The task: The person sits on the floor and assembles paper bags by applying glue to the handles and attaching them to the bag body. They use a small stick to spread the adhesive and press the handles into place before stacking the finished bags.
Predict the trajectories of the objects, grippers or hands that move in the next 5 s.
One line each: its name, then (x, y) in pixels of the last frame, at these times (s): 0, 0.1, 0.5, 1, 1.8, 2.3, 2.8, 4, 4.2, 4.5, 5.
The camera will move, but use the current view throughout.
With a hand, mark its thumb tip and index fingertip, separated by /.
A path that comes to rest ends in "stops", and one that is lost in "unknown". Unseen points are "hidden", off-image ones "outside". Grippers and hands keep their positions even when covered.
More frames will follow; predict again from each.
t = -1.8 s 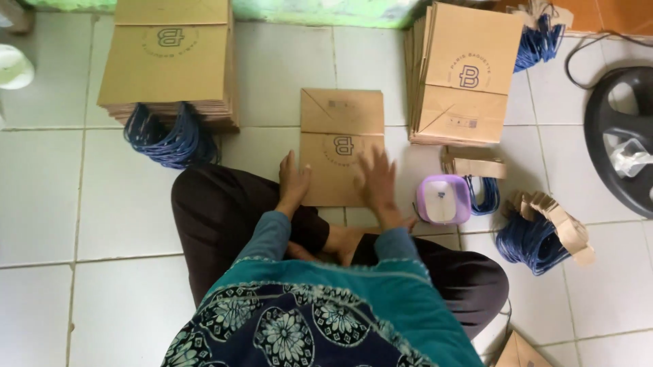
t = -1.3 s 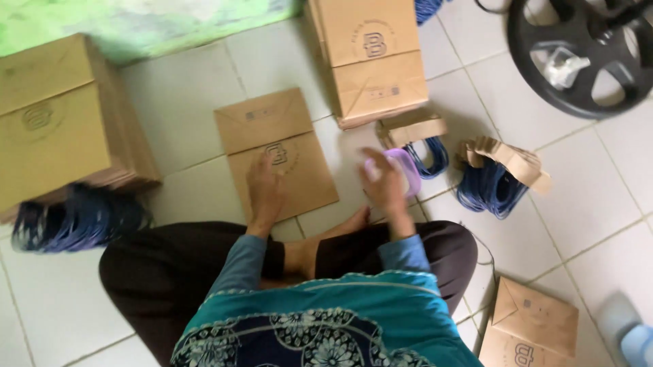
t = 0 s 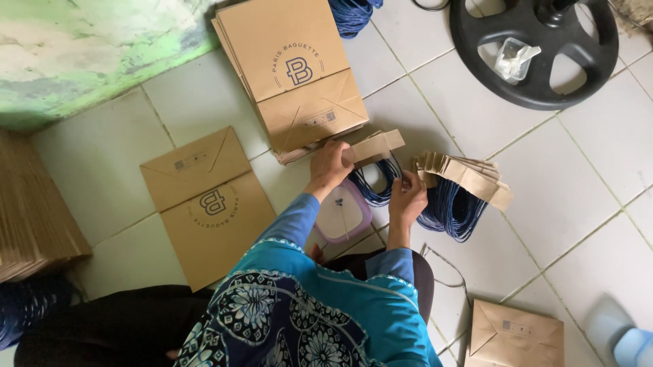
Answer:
blue cord handle with paper strip: hidden hidden (375, 154) (282, 192) (199, 274) (202, 271) (210, 266) (221, 265) (223, 265) (229, 260) (238, 253)
blue cord handle with paper strip: hidden hidden hidden (292, 174) (236, 256) stops
thin wooden glue stick: (343, 217) (343, 217) (343, 217) (343, 217) (343, 217) (350, 211) (346, 224) (214, 286) (257, 249) (213, 284) (213, 284)
left hand: (352, 165)/(347, 146) (352, 165)/(348, 148) (346, 165)/(344, 152) (243, 238)/(229, 216) (181, 284)/(223, 261) (185, 281)/(222, 256) (211, 269)/(234, 247) (233, 278)/(244, 250) (239, 281)/(242, 250) (244, 277)/(252, 253) (249, 277)/(256, 256)
right hand: (397, 180)/(403, 173) (393, 181)/(400, 173) (402, 180)/(404, 169) (324, 205)/(327, 202) (212, 336)/(204, 339) (351, 220)/(355, 213) (340, 226)/(339, 222) (227, 290)/(221, 289) (268, 262)/(265, 258) (224, 291)/(220, 288) (224, 290)/(220, 289)

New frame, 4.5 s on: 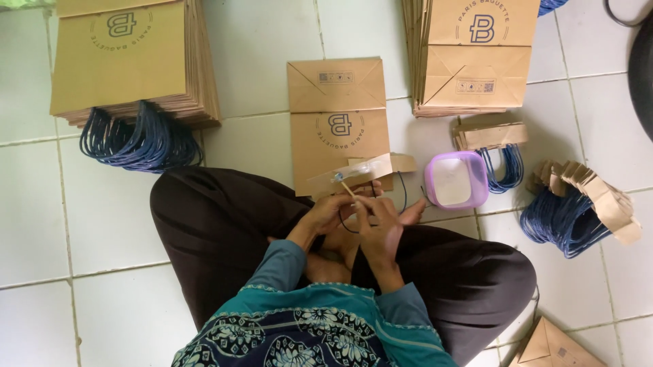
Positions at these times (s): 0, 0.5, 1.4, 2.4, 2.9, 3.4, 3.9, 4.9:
thin wooden glue stick: (349, 190) (352, 189) (382, 183) (385, 184) (387, 186) (396, 183) stops
left hand: (362, 198)/(372, 181) (355, 202)/(365, 187) (358, 203)/(373, 176) (356, 204)/(361, 191) (358, 201)/(351, 202) (357, 203)/(354, 197) (358, 203)/(365, 189) (356, 205)/(367, 179)
right hand: (356, 199)/(357, 195) (360, 198)/(360, 195) (389, 201)/(388, 194) (391, 201)/(390, 196) (391, 202)/(392, 197) (403, 198)/(403, 194) stops

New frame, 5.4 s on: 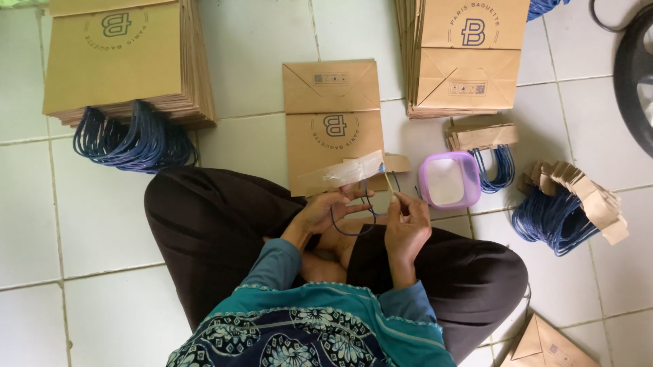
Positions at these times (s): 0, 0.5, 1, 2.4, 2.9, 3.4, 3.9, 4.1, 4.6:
blue cord handle with paper strip: (340, 177) (343, 177) (348, 180) (352, 184) (348, 183) (349, 181) (345, 180) (337, 176) (332, 176)
thin wooden glue stick: (389, 183) (340, 196) (354, 194) (336, 196) (349, 193) (357, 189) (375, 186) (445, 178) (444, 192)
left hand: (350, 203)/(361, 179) (358, 201)/(367, 177) (352, 208)/(367, 178) (349, 209)/(351, 212) (365, 192)/(370, 196) (365, 194)/(374, 189) (356, 200)/(371, 181) (347, 194)/(361, 177) (341, 189)/(364, 177)
right hand: (397, 199)/(397, 195) (350, 206)/(348, 202) (363, 205)/(361, 201) (343, 206)/(342, 201) (355, 206)/(353, 200) (359, 200)/(358, 198) (386, 198)/(385, 195) (452, 191)/(454, 184) (448, 195)/(450, 193)

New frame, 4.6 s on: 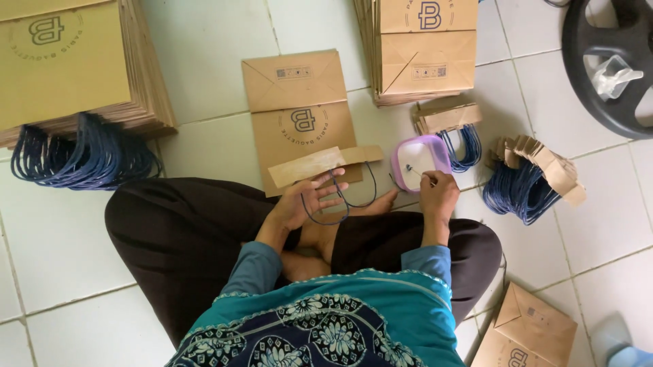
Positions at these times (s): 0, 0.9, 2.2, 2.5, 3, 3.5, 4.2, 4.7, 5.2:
blue cord handle with paper strip: (307, 171) (321, 170) (326, 171) (321, 172) (318, 170) (315, 170) (315, 170) (322, 171) (327, 171)
thin wooden glue stick: (419, 175) (311, 184) (301, 188) (300, 197) (298, 196) (298, 197) (339, 179) (323, 177) (300, 186)
left hand: (318, 184)/(339, 169) (335, 182)/(337, 169) (329, 191)/(333, 189) (338, 185)/(341, 174) (335, 186)/(340, 170) (331, 187)/(338, 167) (334, 189)/(330, 187) (335, 189)/(337, 184) (328, 195)/(332, 193)
right hand: (423, 178)/(425, 176) (328, 189)/(325, 186) (312, 191)/(312, 188) (314, 200)/(314, 196) (312, 203)/(311, 199) (311, 206)/(309, 204) (352, 189)/(349, 187) (331, 183)/(333, 182) (313, 193)/(311, 189)

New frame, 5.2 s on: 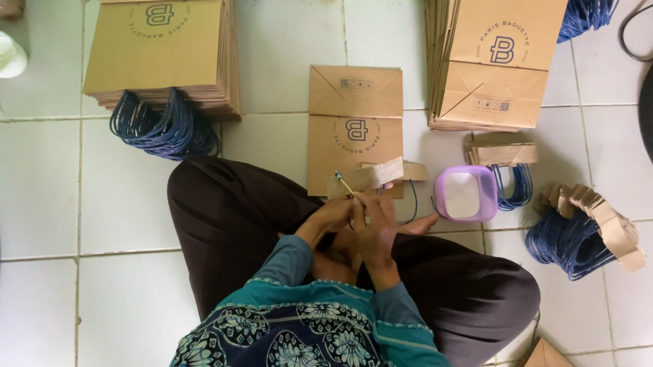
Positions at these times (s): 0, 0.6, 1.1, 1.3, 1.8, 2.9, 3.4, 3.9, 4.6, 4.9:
brown paper bag with logo: (355, 131) (355, 131) (355, 131) (355, 131) (355, 131) (356, 96) stops
blue cord handle with paper strip: (366, 180) (357, 174) (403, 161) (454, 167) (453, 169) (363, 172) (366, 172) stops
blue cord handle with paper strip: (410, 174) (410, 174) (410, 174) (410, 174) (351, 106) (338, 62) stops
thin wooden glue stick: (347, 187) (457, 204) (458, 212) stops
left hand: (363, 204)/(367, 204) (371, 193)/(382, 176) (385, 214)/(386, 195) (382, 209)/(387, 196) (354, 149)/(351, 128) (349, 141)/(349, 141) (360, 147)/(359, 149) (359, 153)/(357, 152) stops
right hand: (356, 196)/(356, 192) (461, 203)/(469, 198) (421, 197)/(419, 188) (460, 200)/(457, 199) (451, 200)/(455, 197) (392, 189)/(393, 184) (388, 173)/(385, 168) stops

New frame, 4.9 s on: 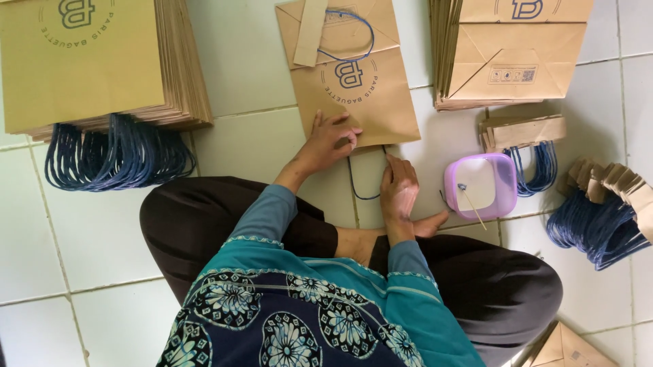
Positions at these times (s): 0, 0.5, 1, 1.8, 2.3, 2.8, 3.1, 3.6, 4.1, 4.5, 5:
brown paper bag with logo: (348, 72) (347, 72) (348, 73) (347, 71) (347, 71) (347, 71) (347, 71) (348, 105) (357, 119) stops
blue cord handle with paper strip: (367, 160) (367, 159) (368, 159) (374, 190) stops
blue cord handle with paper strip: (319, 32) (319, 32) (319, 32) (319, 32) (319, 32) (319, 32) (319, 32) (358, 138) (374, 178) (375, 175) (367, 163)
thin wooden glue stick: (472, 206) (472, 206) (472, 206) (472, 206) (472, 206) (472, 206) (472, 206) (472, 206) (473, 191) (473, 181) (506, 182)
left hand: (354, 146)/(354, 148) (355, 146)/(353, 147) (354, 147)/(353, 147) (359, 140)/(366, 115) (363, 138)/(369, 112) (364, 140)/(368, 110) (371, 140)/(371, 115) (372, 174)/(371, 135) (369, 184)/(389, 185) (358, 181)/(362, 182) (349, 184)/(360, 170)
right hand: (393, 164)/(387, 157) (393, 164)/(387, 159) (393, 165)/(387, 159) (356, 141)/(370, 114) (358, 133)/(371, 109) (361, 150)/(363, 122) (350, 73)/(343, 63) (372, 174)/(373, 171) (459, 195)/(467, 190) (482, 191)/(483, 194) (498, 204)/(496, 202)

